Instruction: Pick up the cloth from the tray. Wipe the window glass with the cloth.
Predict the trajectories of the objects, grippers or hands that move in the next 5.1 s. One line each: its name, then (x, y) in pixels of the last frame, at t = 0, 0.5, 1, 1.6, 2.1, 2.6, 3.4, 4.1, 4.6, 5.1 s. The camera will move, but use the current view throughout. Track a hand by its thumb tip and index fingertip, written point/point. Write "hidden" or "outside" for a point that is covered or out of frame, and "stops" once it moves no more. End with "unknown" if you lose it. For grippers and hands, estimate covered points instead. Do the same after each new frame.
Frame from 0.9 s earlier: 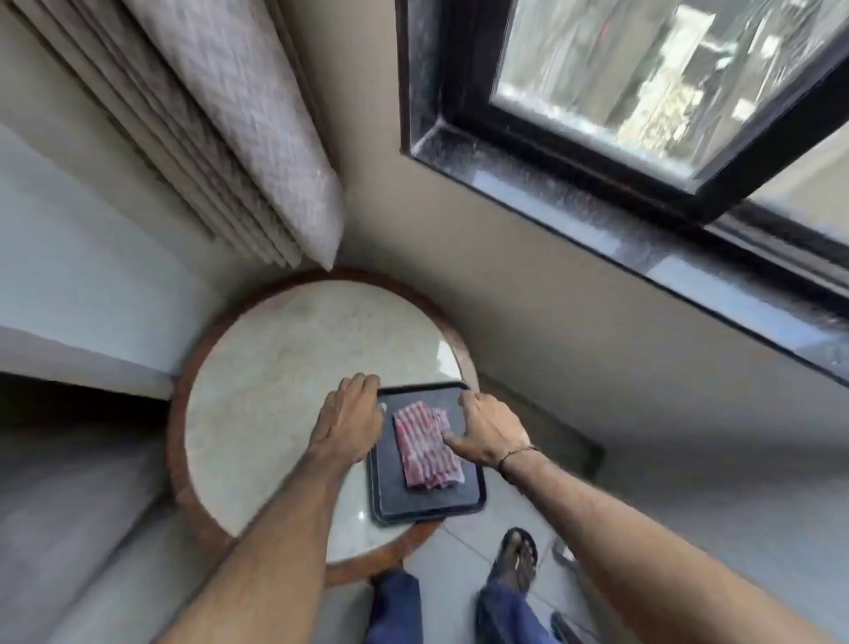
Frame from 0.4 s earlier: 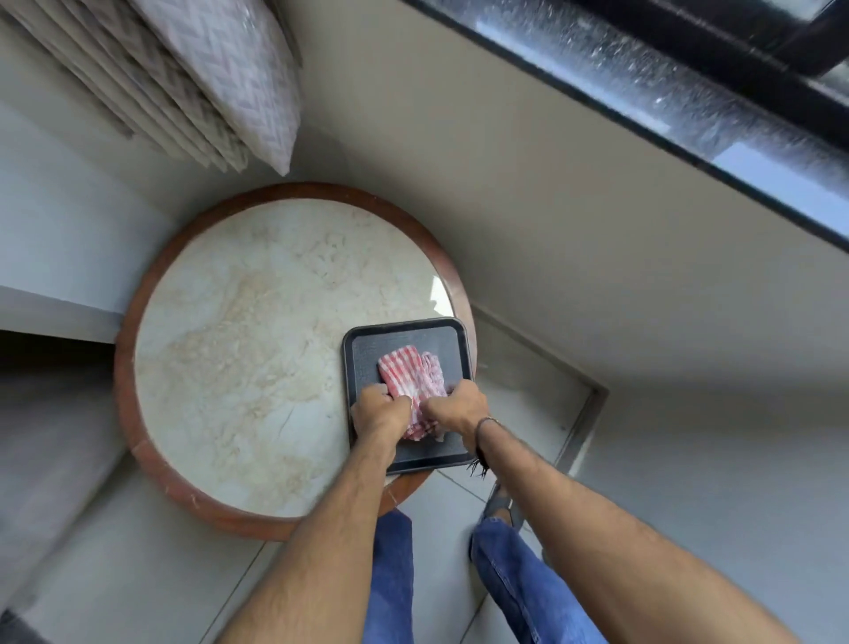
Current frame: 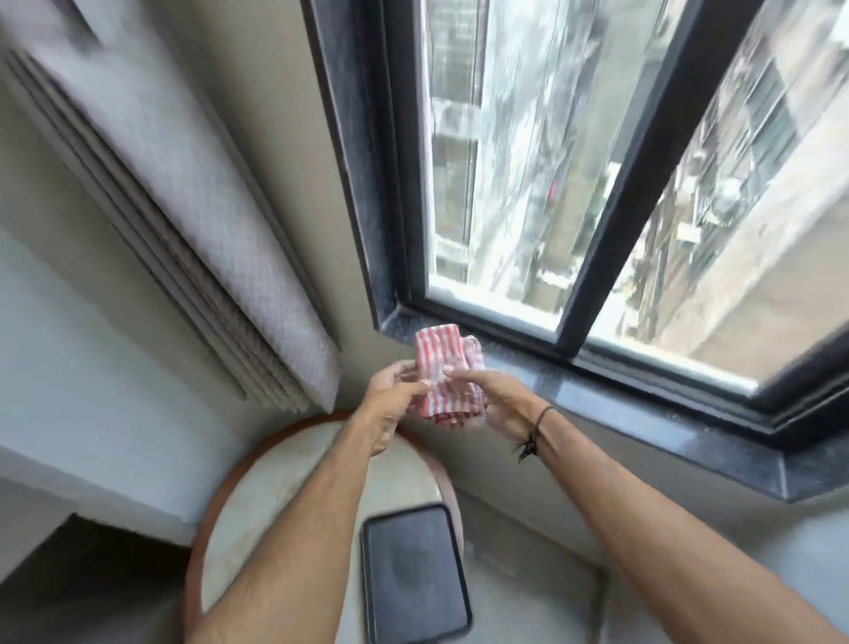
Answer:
red and white checked cloth: (447, 372) outside outside outside outside outside outside outside outside (443, 437)
left hand: (437, 378)/(438, 358) outside outside outside outside unknown
right hand: (447, 365)/(443, 362) outside outside outside outside outside outside outside outside (446, 430)/(450, 424)

